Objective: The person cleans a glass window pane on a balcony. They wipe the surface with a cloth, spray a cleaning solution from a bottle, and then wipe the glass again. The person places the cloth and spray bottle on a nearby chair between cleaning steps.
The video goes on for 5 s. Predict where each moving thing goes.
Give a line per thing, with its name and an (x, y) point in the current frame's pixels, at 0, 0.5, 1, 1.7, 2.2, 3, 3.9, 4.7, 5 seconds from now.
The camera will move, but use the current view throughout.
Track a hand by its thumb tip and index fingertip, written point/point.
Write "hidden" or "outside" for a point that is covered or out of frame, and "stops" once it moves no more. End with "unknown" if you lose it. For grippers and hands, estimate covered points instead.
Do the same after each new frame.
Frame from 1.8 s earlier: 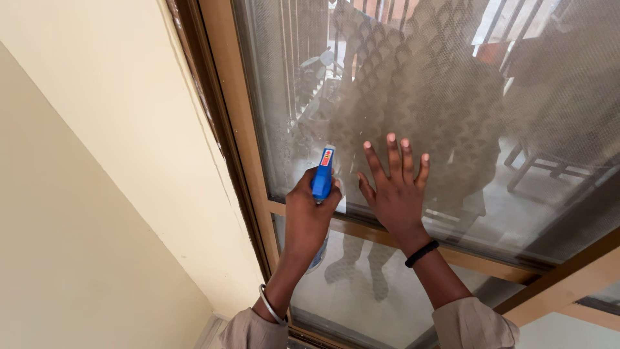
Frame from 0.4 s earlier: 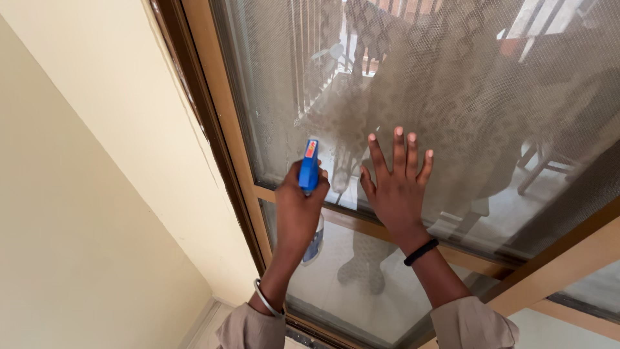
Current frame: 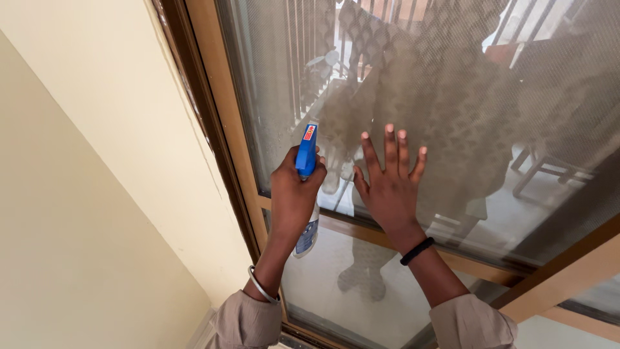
spray bottle with blue trigger head: (306, 174) (278, 157) (264, 155) (267, 160) (294, 166) (344, 173) (355, 176) (380, 183) (373, 172)
left hand: (322, 160)/(316, 153) (292, 141)/(286, 135) (278, 139)/(273, 135) (282, 146)/(276, 137) (308, 154)/(303, 145) (364, 163)/(354, 154) (376, 164)/(367, 153) (400, 173)/(389, 164) (395, 158)/(383, 148)
right hand: (356, 167)/(366, 135) (355, 163)/(363, 130) (347, 165)/(353, 132) (309, 156)/(299, 123) (329, 156)/(319, 123) (374, 172)/(369, 141) (392, 176)/(389, 144) (412, 177)/(411, 144) (414, 176)/(415, 143)

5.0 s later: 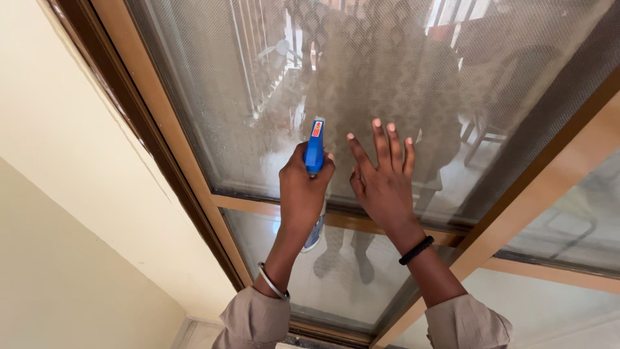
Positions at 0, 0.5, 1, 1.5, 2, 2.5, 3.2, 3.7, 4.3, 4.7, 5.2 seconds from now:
spray bottle with blue trigger head: (314, 171) (341, 173) (353, 174) (369, 173) (389, 168) (403, 161) (423, 160) (369, 172) (386, 187) (378, 195) (347, 194)
left hand: (332, 155)/(320, 146) (360, 161)/(345, 150) (372, 164)/(358, 154) (387, 165)/(375, 152) (408, 160)/(397, 145) (422, 154)/(408, 136) (439, 159)/(428, 146) (387, 163)/(377, 156) (400, 182)/(390, 167) (393, 191)/(385, 175) (361, 187)/(355, 179)
right hand: (356, 167)/(351, 136) (361, 164)/(363, 132) (370, 164)/(375, 133) (382, 163)/(388, 133) (403, 160)/(408, 132) (403, 160)/(422, 128) (421, 172)/(451, 136) (409, 182)/(411, 142) (412, 186)/(417, 145) (410, 196)/(408, 155) (392, 194)/(387, 159)

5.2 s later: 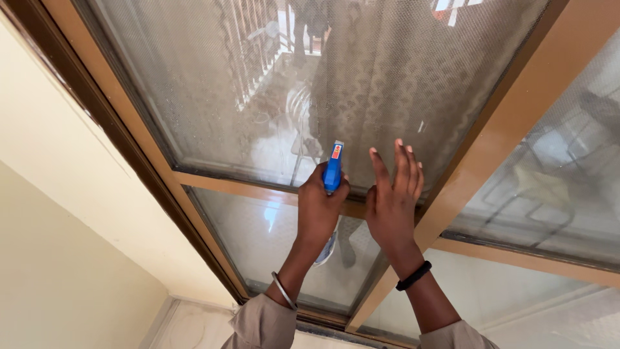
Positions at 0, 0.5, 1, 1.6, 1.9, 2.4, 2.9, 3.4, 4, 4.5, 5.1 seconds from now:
spray bottle with blue trigger head: (331, 187) (303, 176) (310, 173) (304, 172) (285, 177) (270, 183) (243, 181) (228, 184) (231, 170) (299, 174) (332, 174)
left hand: (347, 180)/(341, 171) (318, 168)/(311, 157) (325, 165)/(314, 157) (319, 161)/(310, 155) (300, 169)/(294, 162) (282, 175)/(278, 168) (257, 168)/(250, 160) (242, 172)/(238, 165) (245, 157)/(240, 149) (315, 168)/(309, 155) (348, 168)/(340, 156)
right hand: (380, 188)/(374, 151) (341, 181)/(328, 145) (347, 163)/(343, 128) (354, 157)/(372, 122) (336, 159)/(348, 125) (322, 157)/(333, 123) (305, 156)/(312, 122) (289, 154)/(294, 122) (298, 156)/(298, 125) (334, 161)/(340, 130) (353, 161)/(368, 131)

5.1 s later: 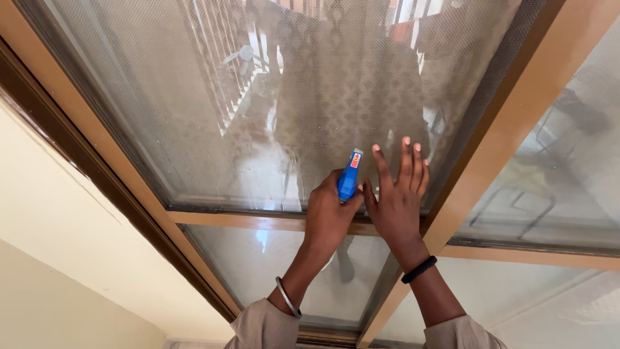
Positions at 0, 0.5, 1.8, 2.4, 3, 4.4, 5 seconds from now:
spray bottle with blue trigger head: (346, 194) (364, 184) (269, 165) (233, 173) (200, 191) outside outside
left hand: (362, 186)/(351, 175) (381, 179)/(370, 163) (285, 151)/(276, 138) (246, 157)/(237, 147) (215, 173)/(204, 163) (69, 344)/(42, 337) outside
right hand: (363, 179)/(376, 148) (379, 178)/(395, 141) (300, 160)/(292, 121) (266, 172)/(249, 133) (244, 186)/(228, 152) (99, 323)/(78, 283) outside

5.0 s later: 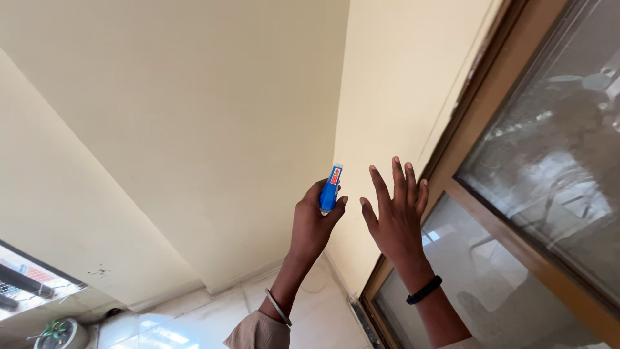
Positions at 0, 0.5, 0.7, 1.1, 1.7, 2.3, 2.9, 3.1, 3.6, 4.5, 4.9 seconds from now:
spray bottle with blue trigger head: (327, 202) (290, 201) (280, 202) (261, 204) (228, 218) (175, 234) (116, 260) (97, 270) (66, 287) (31, 323) outside
left hand: (346, 198)/(333, 181) (307, 197)/(296, 181) (295, 197)/(284, 183) (278, 196)/(264, 183) (244, 207)/(229, 196) (190, 221)/(176, 212) (132, 246)/(119, 238) (114, 255)/(101, 247) (83, 271)/(68, 263) (46, 300)/(17, 304) outside
right hand: (362, 199)/(373, 167) (327, 196)/(335, 164) (316, 195)/(321, 163) (300, 195)/(300, 162) (266, 202)/(262, 170) (216, 215)/(209, 183) (164, 235)/(155, 202) (149, 243)/(138, 210) (118, 257)/(104, 224) (82, 279)/(55, 251) (44, 315)/(9, 289)

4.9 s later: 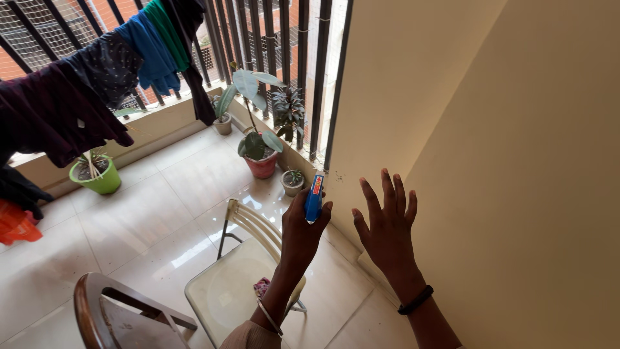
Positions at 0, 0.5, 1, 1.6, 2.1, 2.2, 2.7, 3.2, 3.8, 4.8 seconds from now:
spray bottle with blue trigger head: (313, 209) (266, 196) (234, 196) (201, 201) (177, 231) (175, 237) (169, 267) (180, 291) (208, 294) (208, 296)
left hand: (330, 205)/(318, 191) (281, 189)/(271, 181) (249, 188)/(236, 177) (215, 192)/(202, 182) (189, 217)/(176, 208) (189, 222)/(173, 214) (184, 252)/(164, 246) (191, 278)/(175, 274) (216, 284)/(202, 280) (215, 289)/(206, 285)
right hand: (355, 211)/(364, 179) (305, 194)/(313, 163) (275, 191)/(280, 162) (242, 191)/(242, 162) (220, 211)/(216, 183) (217, 216)/(211, 188) (199, 246)/(194, 219) (209, 273)/(209, 247) (226, 285)/(226, 265) (231, 296)/(232, 281)

